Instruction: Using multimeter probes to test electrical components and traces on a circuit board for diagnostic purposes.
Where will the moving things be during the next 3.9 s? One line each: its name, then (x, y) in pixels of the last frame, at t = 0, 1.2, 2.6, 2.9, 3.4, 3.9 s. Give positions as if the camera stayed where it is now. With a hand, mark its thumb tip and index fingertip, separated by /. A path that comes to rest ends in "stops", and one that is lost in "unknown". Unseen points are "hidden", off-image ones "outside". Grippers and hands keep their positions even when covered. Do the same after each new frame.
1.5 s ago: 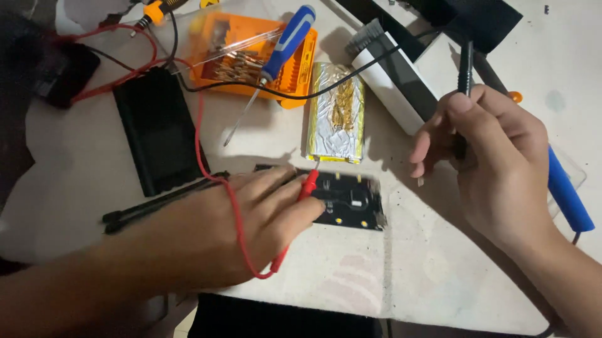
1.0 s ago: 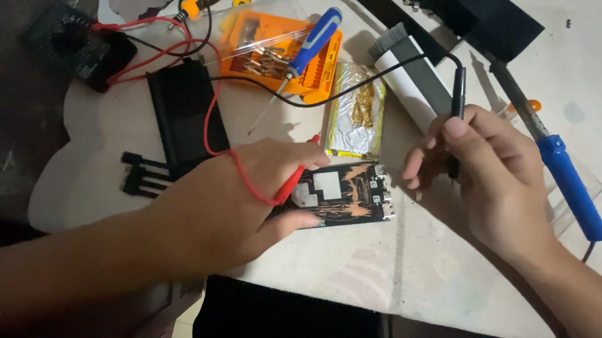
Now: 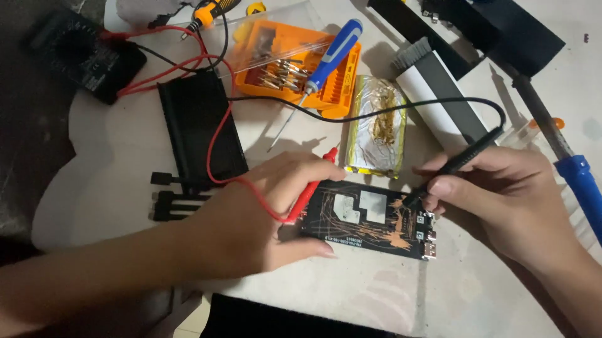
red multimeter probe: (311, 187) (307, 195) (375, 178) (380, 184) stops
black circuit board with attached cables: (360, 218) (346, 222) (370, 227) stops
left hand: (331, 259)/(340, 176) (325, 270)/(339, 180) (390, 185)/(392, 186) (396, 188)/(391, 202) (402, 192)/(392, 205) (399, 194)/(395, 205)
right hand: (432, 187)/(423, 169) (434, 165)/(445, 198) (418, 183)/(426, 195) (418, 184)/(429, 201) (419, 182)/(432, 201) (416, 183)/(435, 203)

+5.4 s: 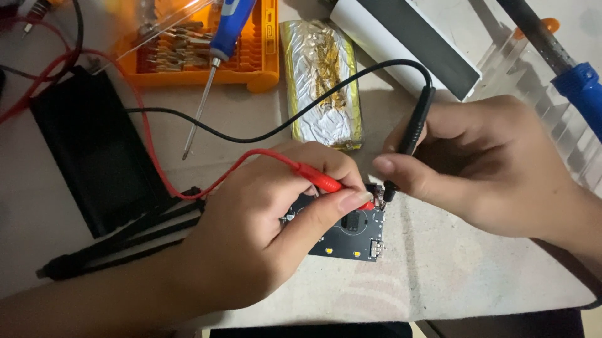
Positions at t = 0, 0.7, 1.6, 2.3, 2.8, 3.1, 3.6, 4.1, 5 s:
red multimeter probe: (333, 186) (330, 186) (329, 187) (329, 189) (328, 189) (327, 189) (328, 201) (334, 206) (340, 211)
black multimeter probe: (410, 143) (410, 143) (406, 151) (404, 150) (404, 153) (405, 151) (403, 168) (399, 174) (403, 174)
left hand: (358, 193)/(348, 207) (355, 189)/(335, 215) (351, 194)/(345, 208) (352, 193)/(344, 214) (355, 194)/(337, 215) (352, 193)/(342, 205) (344, 206)/(349, 210) (356, 216)/(354, 216) (365, 222)/(358, 233)
right hand: (379, 167)/(396, 178) (382, 168)/(387, 174) (377, 183)/(379, 178) (377, 183)/(377, 177) (377, 185)/(379, 178) (377, 185)/(380, 180) (378, 207)/(373, 189) (374, 210)/(368, 197) (377, 209)/(374, 200)

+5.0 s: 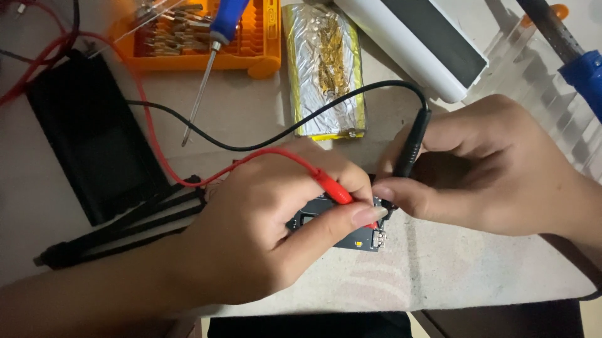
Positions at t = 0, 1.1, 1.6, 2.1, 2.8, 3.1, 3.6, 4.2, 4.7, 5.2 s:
red multimeter probe: (344, 198) (328, 192) (333, 201) (334, 202) (300, 188) (299, 188) (305, 187) (299, 183) (299, 179) (307, 175)
black multimeter probe: (407, 161) (409, 161) (398, 188) (398, 188) (389, 187) (385, 192) (385, 190) (385, 188) (370, 200) (370, 203)
left hand: (369, 208)/(362, 221) (362, 195)/(332, 221) (360, 204)/(337, 225) (362, 204)/(335, 228) (322, 191)/(298, 214) (317, 190)/(306, 207) (322, 190)/(307, 210) (318, 191)/(289, 214) (322, 185)/(295, 202) (328, 186)/(289, 198)
right hand: (380, 197)/(378, 188) (383, 197)/(378, 183) (372, 227)/(365, 211) (372, 228)/(364, 211) (369, 228)/(360, 204) (367, 228)/(355, 210) (365, 233)/(356, 211) (366, 228)/(352, 207) (347, 237)/(342, 211) (349, 239)/(343, 213)

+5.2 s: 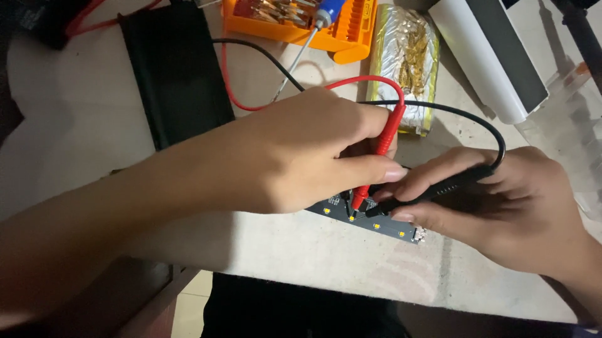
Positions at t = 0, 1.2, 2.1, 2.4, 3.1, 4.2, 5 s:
red multimeter probe: (378, 156) (284, 166) (289, 163) (264, 146) (318, 181) (304, 140) (364, 146)
black multimeter probe: (432, 192) (406, 168) (400, 180) (391, 194) (474, 123) (480, 130) (462, 144)
black circuit board with attached cables: (344, 205) (344, 205) (344, 205) (344, 205) (348, 192) (332, 210) (332, 210)
left hand: (397, 169)/(355, 174) (308, 174)/(297, 181) (315, 178)/(304, 178) (288, 146)/(281, 162) (316, 232)/(302, 162) (333, 176)/(350, 159) (373, 148)/(376, 139)
right hand: (403, 222)/(404, 197) (374, 194)/(380, 182) (371, 207)/(373, 192) (368, 219)/(365, 201) (450, 138)/(451, 116) (463, 120)/(451, 138) (431, 148)/(435, 160)

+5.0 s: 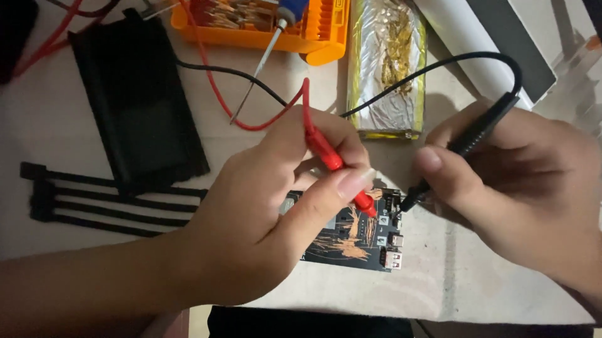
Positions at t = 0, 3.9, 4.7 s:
left hand: (348, 176)/(353, 162) (365, 180)/(359, 168) (358, 176)/(355, 168)

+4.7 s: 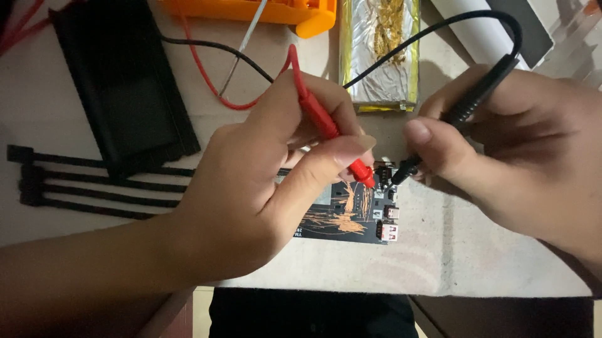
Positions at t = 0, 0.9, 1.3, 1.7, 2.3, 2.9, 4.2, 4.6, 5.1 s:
red multimeter probe: (336, 139) (342, 145) (341, 147) (338, 143) (358, 163) (354, 175) (356, 172) (355, 175) (362, 187)
black multimeter probe: hidden hidden hidden hidden (448, 129) (439, 149) (445, 167) (450, 154) (437, 147)
left hand: (353, 142)/(350, 136) (361, 150)/(354, 143) (360, 154)/(354, 143) (359, 149)/(352, 142) (381, 182)/(377, 170) (370, 192)/(372, 180) (371, 188)/(364, 178) (360, 186)/(366, 175) (383, 203)/(371, 203)

